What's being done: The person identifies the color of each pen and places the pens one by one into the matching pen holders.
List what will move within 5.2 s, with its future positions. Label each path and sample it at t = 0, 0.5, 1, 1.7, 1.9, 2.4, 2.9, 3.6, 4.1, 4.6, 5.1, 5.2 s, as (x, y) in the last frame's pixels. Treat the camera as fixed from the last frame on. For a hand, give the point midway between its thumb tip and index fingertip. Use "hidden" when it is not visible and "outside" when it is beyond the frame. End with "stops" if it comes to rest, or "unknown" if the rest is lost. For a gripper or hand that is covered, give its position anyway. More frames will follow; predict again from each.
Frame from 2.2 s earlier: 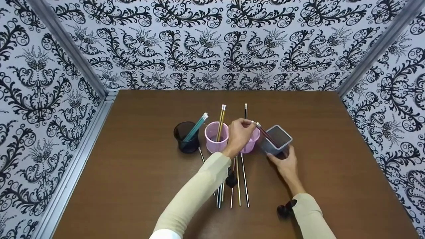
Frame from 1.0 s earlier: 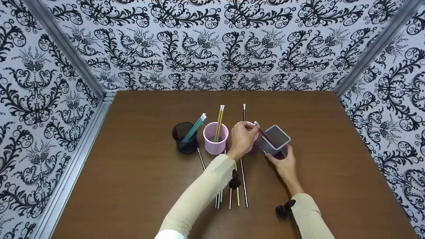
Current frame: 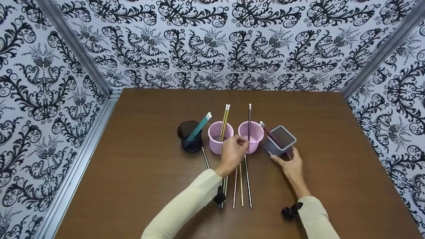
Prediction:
black pencil: (248, 181) (248, 181) (248, 181) (248, 180) (246, 180) (245, 179) (244, 177) (238, 176) (237, 141) (242, 113) (244, 116) (245, 117)
left hand: (248, 144) (240, 160) (245, 173) (247, 180) (246, 180) (246, 180) (244, 180) (240, 175) (239, 143) (244, 115) stops
right hand: (282, 151) (279, 161) (263, 153) (255, 145) (254, 144) (251, 142) stops

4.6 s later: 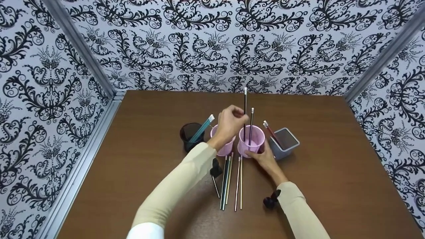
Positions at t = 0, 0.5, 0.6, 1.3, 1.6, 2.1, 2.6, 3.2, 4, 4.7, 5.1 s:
black pencil: (245, 116) (247, 119) (247, 120) (248, 126) (252, 128) stops
black pencil: (214, 183) (214, 183) (214, 183) (214, 183) (214, 183) (214, 183) (214, 183) (214, 183) (207, 175) (205, 181) (217, 179)
left hand: (247, 117) (247, 118) (248, 120) (249, 129) (249, 130) (248, 130) (242, 139) (220, 157) (206, 163) (212, 169) (226, 167)

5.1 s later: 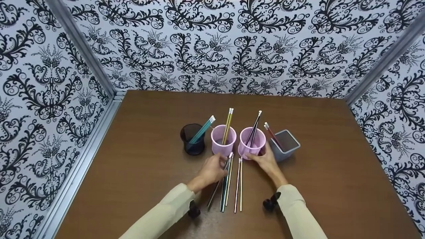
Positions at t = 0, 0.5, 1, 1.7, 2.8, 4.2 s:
black pencil: (220, 181) (233, 155) (243, 132) (246, 119) (248, 129) (248, 128)
left hand: (227, 169) (235, 145) (246, 123) (247, 110) (249, 128) (237, 149)

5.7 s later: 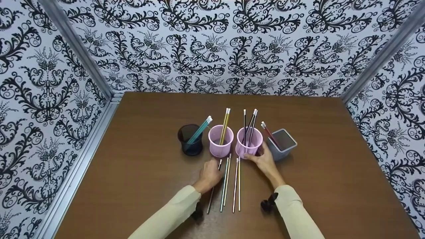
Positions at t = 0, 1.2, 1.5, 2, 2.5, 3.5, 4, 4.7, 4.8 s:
black pencil: (214, 186) (232, 131) (238, 119) (240, 124) (243, 130) (245, 123) stops
left hand: (220, 174) (236, 115) (237, 104) (241, 110) (243, 121) (239, 129) (233, 146) (233, 165) (234, 168)
right hand: (251, 148) (251, 148) (251, 147) (251, 148) (251, 147) (251, 149) (255, 153) (285, 165) (287, 162)

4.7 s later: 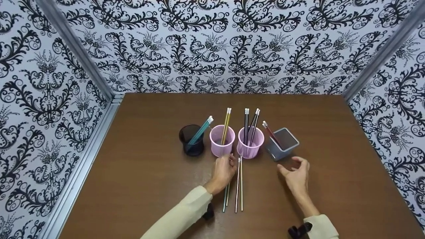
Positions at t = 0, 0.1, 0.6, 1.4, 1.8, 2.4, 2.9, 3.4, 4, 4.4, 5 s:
red pencil: (238, 185) (238, 185) (238, 186) (236, 184) (246, 177) (269, 149) (268, 130) (272, 135) stops
left hand: (235, 165) (236, 168) (238, 170) (241, 171) (252, 161) (269, 129) (262, 120) (269, 128) (274, 135) (273, 137) (267, 139)
right hand: (287, 164) (289, 161) (287, 153) (284, 152) stops

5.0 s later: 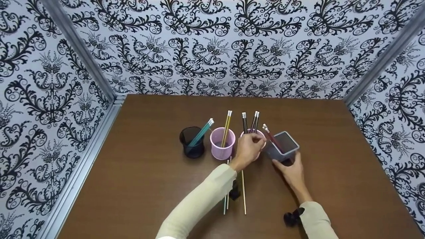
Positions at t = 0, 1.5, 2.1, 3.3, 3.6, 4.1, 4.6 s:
yellow pencil: (244, 188) (244, 188) (243, 185) (238, 174) (237, 154) (233, 136) (233, 121)
left hand: (266, 142) (218, 152) (223, 143) stops
right hand: (284, 156) (254, 176) (244, 178) (242, 166) (243, 145) (238, 129) (236, 118)

